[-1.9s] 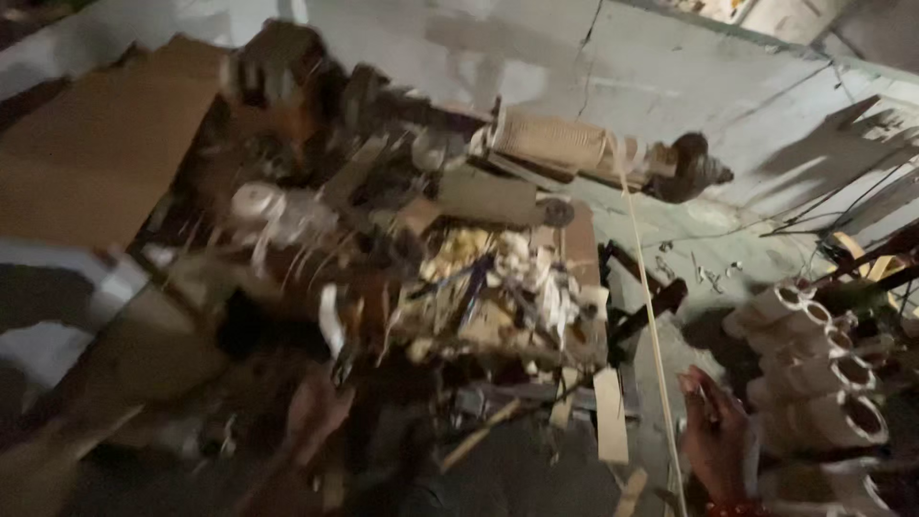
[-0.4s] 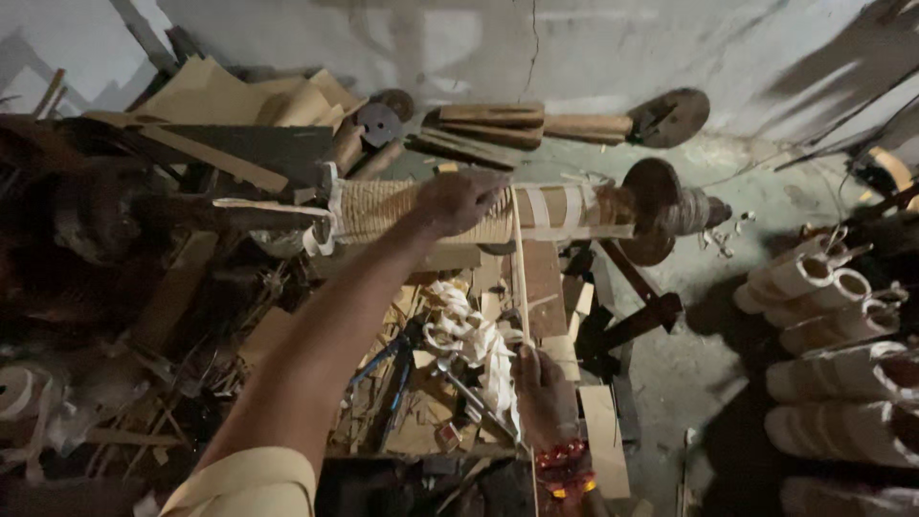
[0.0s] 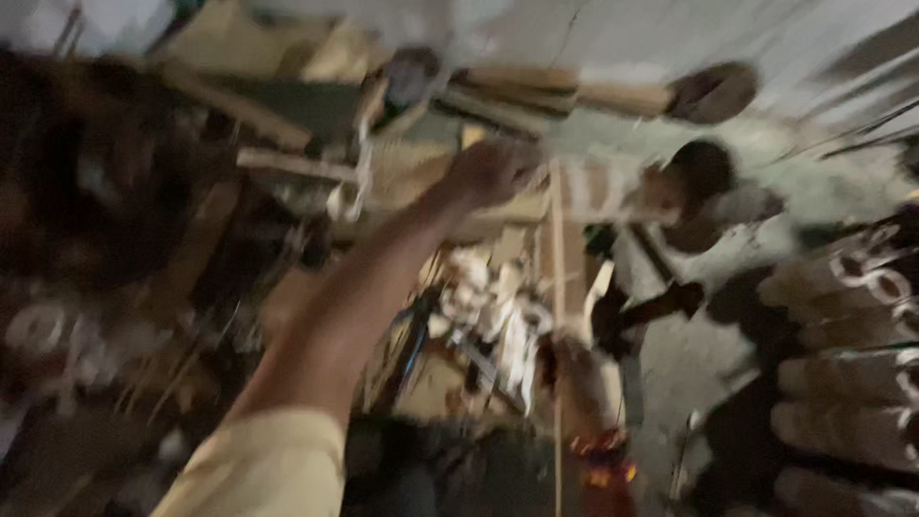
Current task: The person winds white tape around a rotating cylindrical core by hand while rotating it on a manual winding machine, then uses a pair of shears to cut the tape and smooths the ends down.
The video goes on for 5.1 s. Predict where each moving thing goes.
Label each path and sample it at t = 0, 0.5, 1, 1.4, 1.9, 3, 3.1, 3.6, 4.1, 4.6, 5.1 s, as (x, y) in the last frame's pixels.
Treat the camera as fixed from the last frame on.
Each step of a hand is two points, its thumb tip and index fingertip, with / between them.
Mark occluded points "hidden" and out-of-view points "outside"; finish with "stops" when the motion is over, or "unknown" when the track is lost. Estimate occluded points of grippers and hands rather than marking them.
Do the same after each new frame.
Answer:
cylindrical coil on winding core: (467, 184) (485, 186) (494, 198) (494, 198) (494, 198) (503, 204) (504, 204) (505, 198) (505, 199) (486, 201) (486, 201)
long cream winding tape: (559, 302) (545, 292) (552, 406) (552, 406) (552, 406) (552, 406) (552, 406) (552, 406) (552, 406) (552, 406) (569, 329)
short dark metal bar tool: hidden hidden hidden hidden (380, 368) (549, 357) (549, 357) (558, 359) (561, 354) (495, 380) (464, 225)
left hand: (535, 169)/(533, 162) (565, 184)/(573, 165) (447, 312)/(452, 291) (352, 311)/(352, 291) (369, 414)/(379, 390) (568, 245)/(585, 240) (568, 246)/(586, 241) (572, 247)/(587, 242) (571, 245)/(583, 240) (500, 324)/(492, 281) (495, 219)/(477, 224)
right hand: (557, 338)/(541, 356) (580, 337)/(566, 347) (495, 298)/(516, 273) (532, 369)/(583, 347) (376, 401)/(390, 379) (506, 373)/(508, 354) (514, 362)/(515, 359) (523, 361)/(523, 367) (524, 368)/(526, 369) (458, 414)/(491, 389) (563, 344)/(556, 342)

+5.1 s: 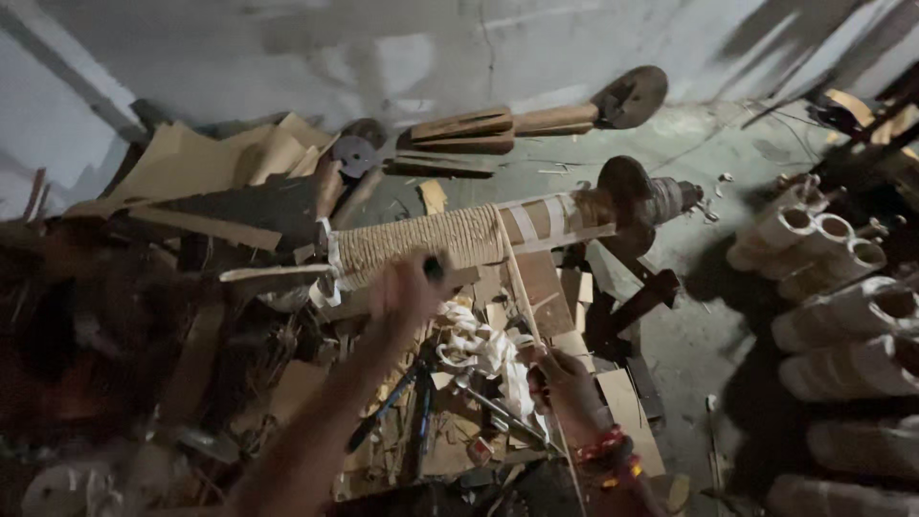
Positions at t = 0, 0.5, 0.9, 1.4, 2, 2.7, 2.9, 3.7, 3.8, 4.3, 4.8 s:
cylindrical coil on winding core: (445, 240) (440, 235) (440, 226) (446, 227) (447, 222) (458, 224) (456, 226) (445, 228) (443, 226) (442, 226) (449, 222)
long cream winding tape: (534, 330) (536, 319) (535, 321) (529, 310) (518, 291) (531, 296) (530, 303) (525, 300) (529, 297) (520, 297) (532, 286)
short dark metal bar tool: (427, 269) (405, 219) (406, 206) (409, 197) (411, 191) (435, 213) (435, 210) (442, 204) (436, 211) (438, 197) (442, 212)
left hand: (451, 255)/(438, 264) (420, 211)/(395, 207) (421, 207)/(391, 198) (416, 199)/(395, 185) (419, 194)/(396, 185) (445, 218)/(422, 205) (442, 218)/(419, 201) (453, 204)/(435, 193) (450, 211)/(428, 203) (449, 197)/(427, 187) (456, 205)/(439, 200)
right hand: (543, 350)/(537, 351) (540, 347)/(535, 363) (539, 341)/(532, 360) (533, 323)/(535, 334) (525, 305)/(531, 312) (527, 269)/(518, 283) (527, 274)/(517, 300) (510, 245)/(511, 265) (518, 259)/(517, 284) (514, 283)/(517, 295) (530, 267)/(534, 287)

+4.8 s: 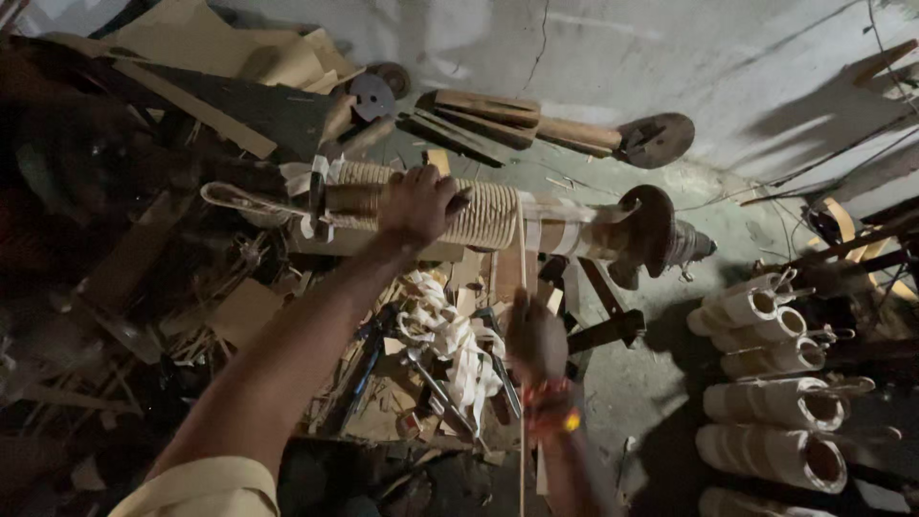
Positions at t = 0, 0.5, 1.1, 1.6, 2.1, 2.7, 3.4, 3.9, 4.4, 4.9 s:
cylindrical coil on winding core: (452, 210) (449, 211) (451, 209) (450, 218) (438, 221) (447, 208) (448, 217) (442, 217) (456, 218) (438, 215)
long cream winding tape: (523, 309) (518, 298) (520, 308) (519, 297) (505, 305) (524, 301) (520, 327) (510, 318) (523, 301) (531, 327)
short dark metal bar tool: (451, 198) (451, 176) (457, 199) (468, 180) (441, 216) (460, 171) (449, 202) (451, 206) (472, 170) (376, 345)
left hand: (468, 196)/(452, 184) (464, 180)/(445, 163) (471, 206)/(452, 186) (479, 180)/(460, 170) (457, 221)/(436, 200) (471, 178)/(459, 163) (460, 198)/(442, 189) (462, 213)/(446, 200) (481, 166)/(475, 146) (391, 340)/(382, 349)
right hand: (522, 286)/(517, 306) (518, 279)/(518, 300) (512, 309)/(514, 307) (514, 287)/(515, 294) (498, 293)/(498, 303) (520, 247)/(522, 266) (520, 257)/(522, 281) (504, 279)/(513, 292) (522, 265)/(524, 277) (471, 262)/(481, 267)

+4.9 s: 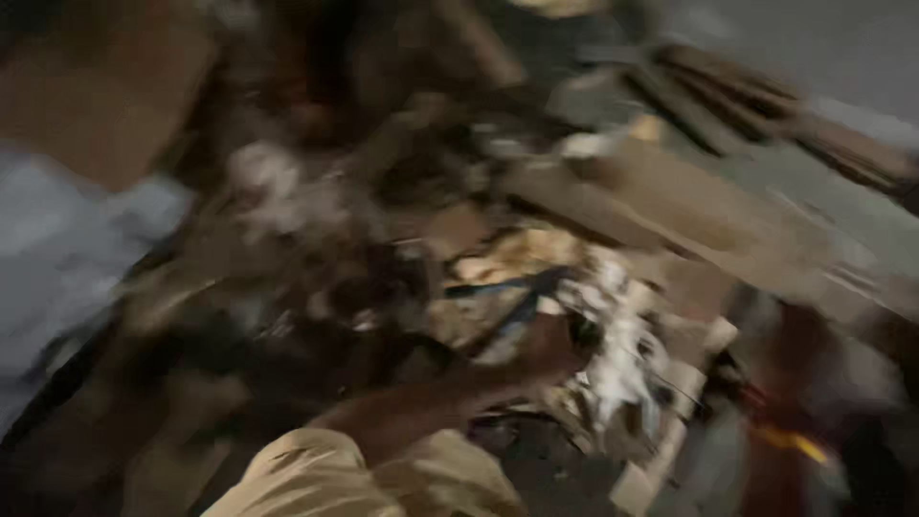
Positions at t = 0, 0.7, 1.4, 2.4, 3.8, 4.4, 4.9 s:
cylindrical coil on winding core: (704, 223) (704, 223) (704, 223) (734, 293) (751, 290) (742, 304) (745, 292)
long cream winding tape: (816, 432) (762, 438) (797, 472) (797, 472) (797, 472) (797, 472) (776, 494)
metal-handled hammer: (578, 395) (578, 395) (579, 409) (574, 401) (810, 512) (794, 498) (806, 503)
left hand: (599, 339)/(582, 340) (430, 197)/(403, 168) (646, 313)/(691, 258) (712, 330)/(775, 256) (705, 330)/(777, 255) (697, 336)/(764, 270) (733, 479)/(727, 468)
right hand: (710, 301)/(719, 311) (764, 375)/(792, 393) (575, 416)/(597, 409) (602, 406)/(602, 392) outside/(890, 501) (854, 494)/(867, 475) (824, 499)/(829, 495)

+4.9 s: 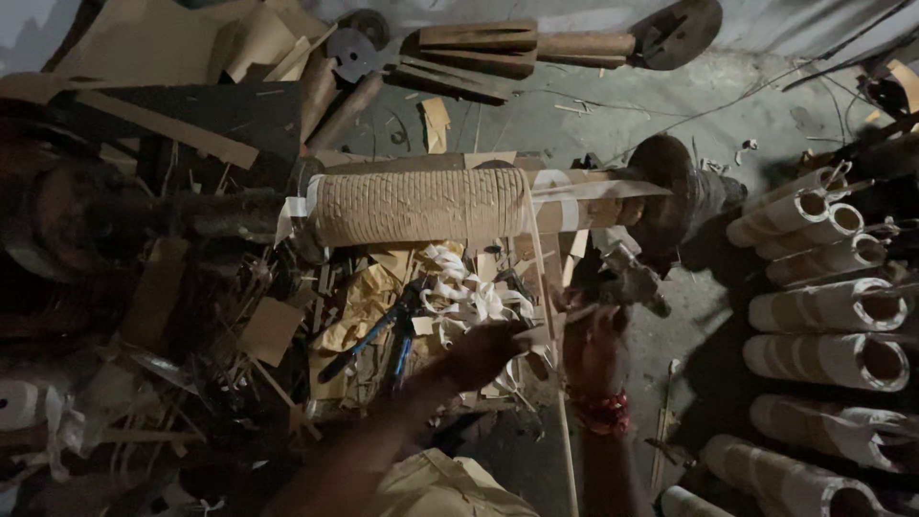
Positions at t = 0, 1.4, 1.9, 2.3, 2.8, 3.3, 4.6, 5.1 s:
long cream winding tape: (551, 333) (534, 310) (530, 312) (536, 309) (546, 317) (546, 314) stops
metal-handled hammer: (610, 309) (585, 259) (572, 253) (575, 279) (576, 270) (580, 243) (597, 253) (601, 247)
left hand: (529, 343)/(531, 334) (538, 371)/(541, 398) (533, 371)/(544, 386) (537, 390)/(549, 411) (541, 372)/(559, 395) (544, 360)/(560, 363) (558, 395)/(573, 410) (540, 363)/(566, 374)
right hand: (587, 309)/(586, 304) (584, 237)/(568, 248) (577, 229)/(567, 249) (582, 261)/(567, 257) (591, 237)/(580, 244) (572, 207)/(568, 218) (601, 230)/(594, 233) (592, 221)/(584, 231)

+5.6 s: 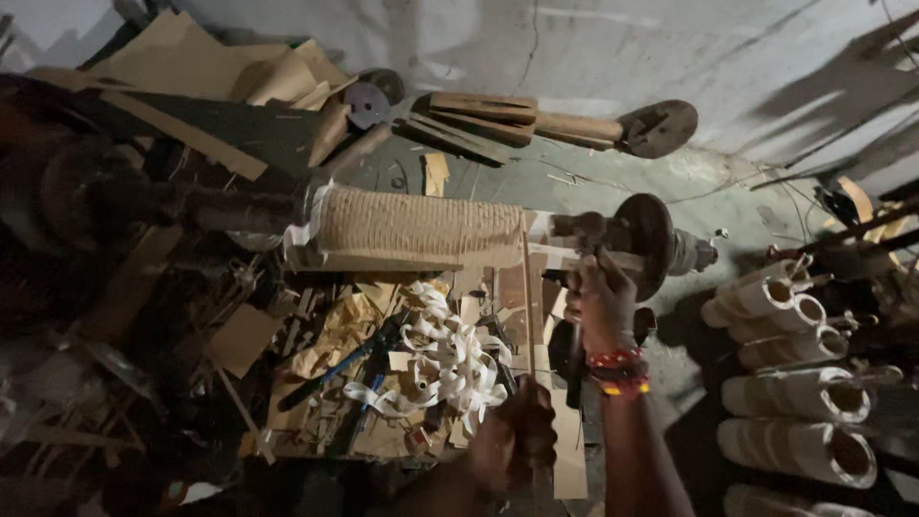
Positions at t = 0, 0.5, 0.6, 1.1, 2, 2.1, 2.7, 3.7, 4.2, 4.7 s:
metal-handled hammer: (584, 287) (584, 318) (585, 311) (575, 277) (576, 285) (592, 288) (580, 295) stops
left hand: (521, 387)/(540, 405) (527, 371)/(549, 381) (527, 363)/(547, 370) (537, 424)/(557, 447) (523, 387)/(541, 406) (529, 410)/(546, 427) (530, 405)/(550, 430) (534, 380)/(552, 404) (534, 406)/(555, 426) (524, 413)/(541, 423)
right hand: (583, 261)/(578, 268) (593, 293)/(585, 301) (592, 286)/(583, 291) (571, 250)/(565, 257) (577, 262)/(568, 269) (591, 264)/(582, 269) (576, 264)/(570, 277) (578, 258)/(571, 263) (592, 267)/(583, 268) (574, 263)/(565, 271)

